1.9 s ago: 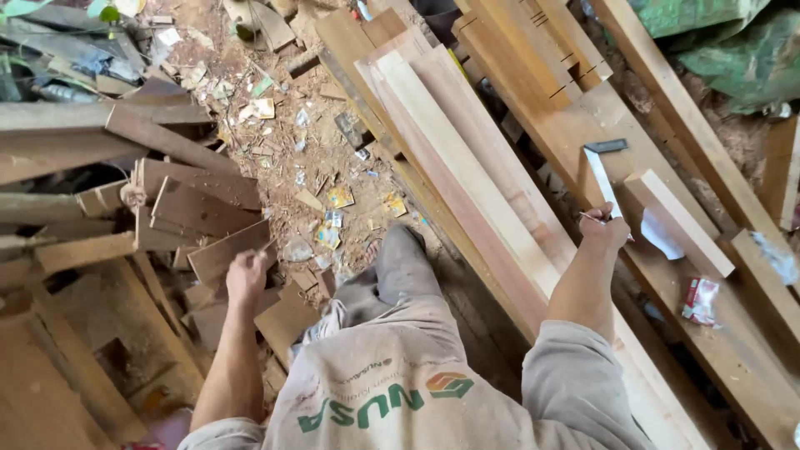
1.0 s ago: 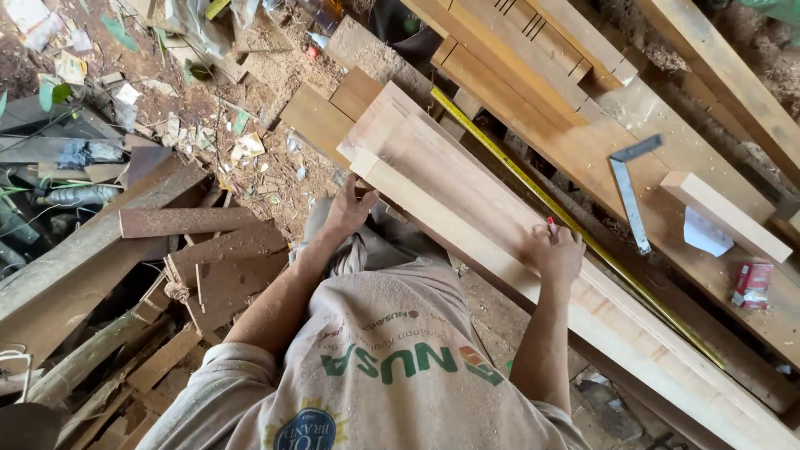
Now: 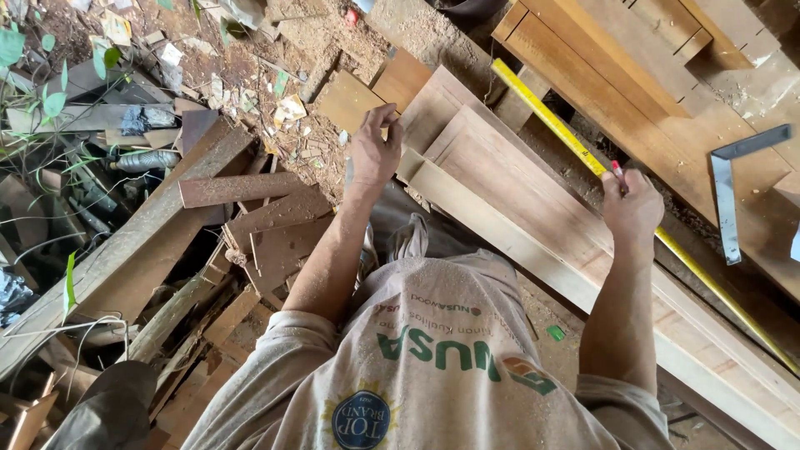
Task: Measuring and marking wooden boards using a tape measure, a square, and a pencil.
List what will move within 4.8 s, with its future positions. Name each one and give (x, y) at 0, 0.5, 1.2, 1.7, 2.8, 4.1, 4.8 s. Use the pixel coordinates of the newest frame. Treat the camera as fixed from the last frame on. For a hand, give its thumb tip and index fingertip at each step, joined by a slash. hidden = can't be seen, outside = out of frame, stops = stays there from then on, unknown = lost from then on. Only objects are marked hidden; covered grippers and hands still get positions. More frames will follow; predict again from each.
red pencil: (619, 175) (568, 184) (563, 199) (559, 177) (548, 168) (487, 149) (482, 144)
yellow tape measure: (644, 219) (616, 218) (619, 251) (618, 223) (601, 192) (578, 177) (571, 169)
left hand: (396, 121)/(393, 108) (419, 134)/(416, 112) (430, 155)/(419, 135) (451, 98)/(466, 76) (460, 97)/(459, 101) (460, 99)/(454, 97) (460, 96)/(454, 97)
right hand: (608, 174)/(620, 193) (567, 189)/(575, 193) (566, 206)/(569, 205) (561, 183)/(567, 183) (548, 173)/(555, 177) (471, 129)/(475, 128) (469, 121)/(473, 122)

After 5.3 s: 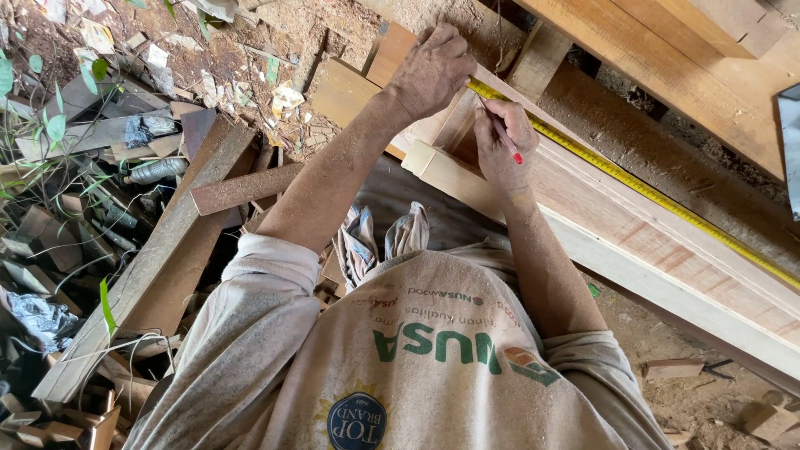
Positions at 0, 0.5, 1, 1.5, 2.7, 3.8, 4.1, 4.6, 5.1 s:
red pencil: (501, 131) (501, 131) (500, 130) (501, 132) (501, 130) (500, 133) (502, 133) (502, 134) (572, 166)
yellow tape measure: (612, 171) (613, 172) (615, 174) (618, 177) (620, 174) (622, 157) (621, 152) (570, 94) (578, 86)
left hand: (472, 74)/(462, 75) (472, 74)/(462, 76) (470, 75)/(463, 75) (468, 78)/(464, 75) (472, 77)/(464, 77) (473, 67)/(470, 68) (472, 61)/(471, 66) (462, 45)/(459, 57) (455, 34)/(457, 21)
right hand: (483, 108)/(488, 108) (481, 108)/(487, 110) (481, 109)/(488, 110) (482, 114)/(489, 113) (485, 110)/(491, 111) (484, 114)/(489, 114) (484, 114)/(488, 112) (486, 114)/(490, 114) (558, 142)/(540, 143)

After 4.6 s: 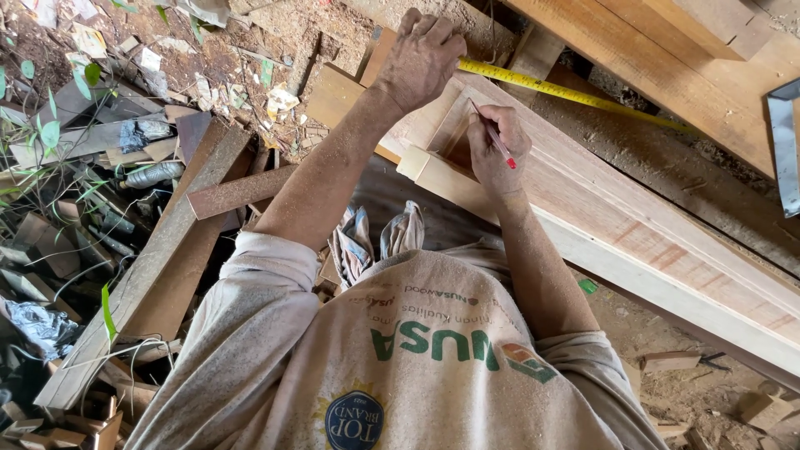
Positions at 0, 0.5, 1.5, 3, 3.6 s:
red pencil: (495, 135) (565, 166) (681, 300) (710, 277) (723, 257)
long pale grooved board: (600, 261) (600, 261) (635, 309) (670, 299) (677, 269)
left hand: (453, 46)/(451, 58) (446, 35)/(448, 22) (424, 174)/(429, 129) (480, 81)/(447, 63) (472, 57)/(456, 28)
right hand: (478, 115)/(482, 116) (551, 142)/(533, 144) (679, 302)/(683, 298) (665, 298)/(702, 279) (681, 272)/(731, 247)

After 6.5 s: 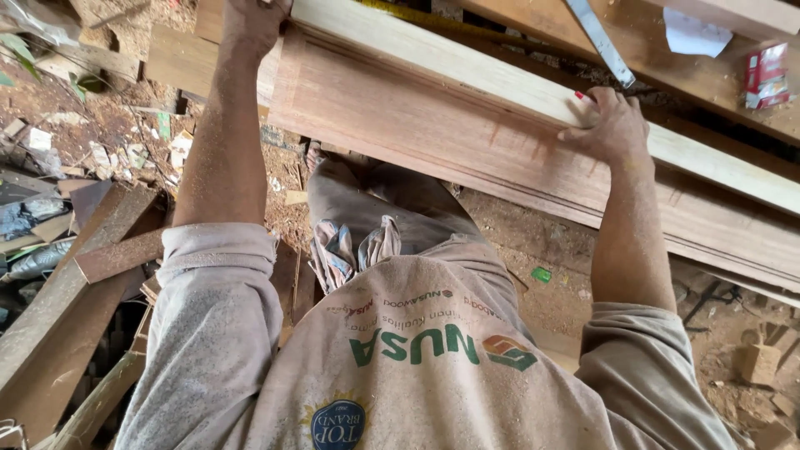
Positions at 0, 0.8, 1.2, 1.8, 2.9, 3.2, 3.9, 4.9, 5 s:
red pencil: (584, 100) (571, 157) (495, 64) (462, 39) (455, 130) (445, 152) (548, 162) (539, 161) (538, 159)
yellow tape measure: (438, 25) (438, 25) (438, 25) (401, 6) (379, 114) (370, 133) (495, 147) (493, 162) (491, 162)
long pale grooved board: (550, 103) (558, 175) (526, 165) (513, 168) stops
left hand: outside (245, 54)/(236, 80) (240, 59)/(224, 65) (246, 209)/(241, 210) (321, 129)/(298, 122) (252, 128)/(263, 128) (391, 120)/(381, 102) (420, 120)/(413, 116) (420, 121)/(414, 116)
right hand: (557, 136)/(588, 99) (552, 171)/(569, 165) (503, 70)/(507, 75) (490, 52)/(481, 51) (463, 137)/(470, 123) (457, 155)/(469, 146) (536, 162)/(542, 165) (527, 162)/(535, 161) (526, 162)/(534, 161)

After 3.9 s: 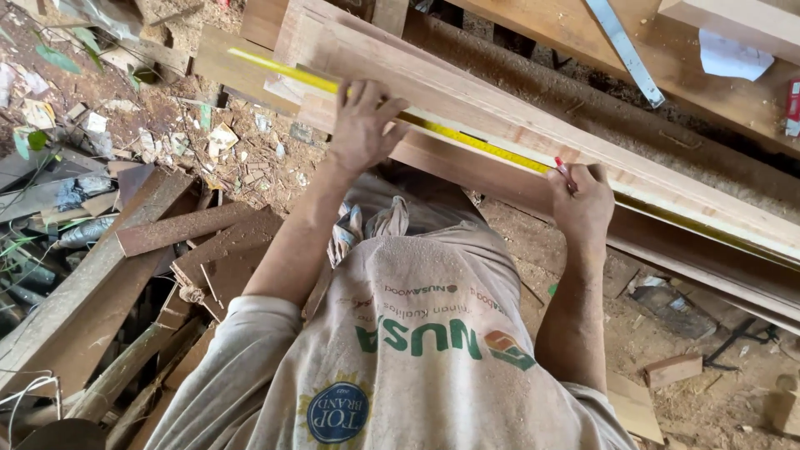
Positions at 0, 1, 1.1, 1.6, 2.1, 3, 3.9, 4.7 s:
red pencil: (565, 174) (556, 172) (556, 170) (553, 170) (554, 170) (562, 190) (535, 185) (535, 183)
yellow tape measure: (500, 151) (497, 166) (495, 166) (492, 165) (489, 171) (494, 166) (489, 165) (496, 161)
left hand: (413, 122)/(405, 105) (441, 125)/(434, 120) stops
right hand: (552, 173)/(559, 176) (544, 172)/(552, 172) (543, 172)/(551, 172) (543, 169)/(552, 172) (544, 173)/(554, 168) (578, 180)/(539, 167) (508, 169)/(510, 161) (507, 170)/(510, 163)

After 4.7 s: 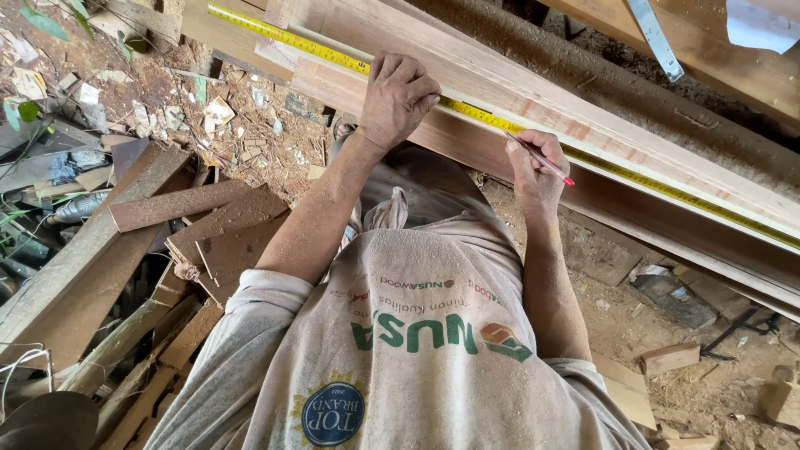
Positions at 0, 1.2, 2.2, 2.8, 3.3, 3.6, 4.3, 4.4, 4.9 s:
red pencil: (541, 159) (541, 158) (540, 158) (540, 158) (540, 157) (541, 157) (516, 147) (512, 146) (509, 146)
right hand: (511, 144)/(515, 137) (510, 143)/(515, 136) (510, 144)/(514, 137) (510, 144)/(513, 137) (510, 143)/(513, 136) (510, 142)/(514, 136) (488, 132)/(494, 131) (483, 129)/(492, 129) (482, 126)/(490, 129)

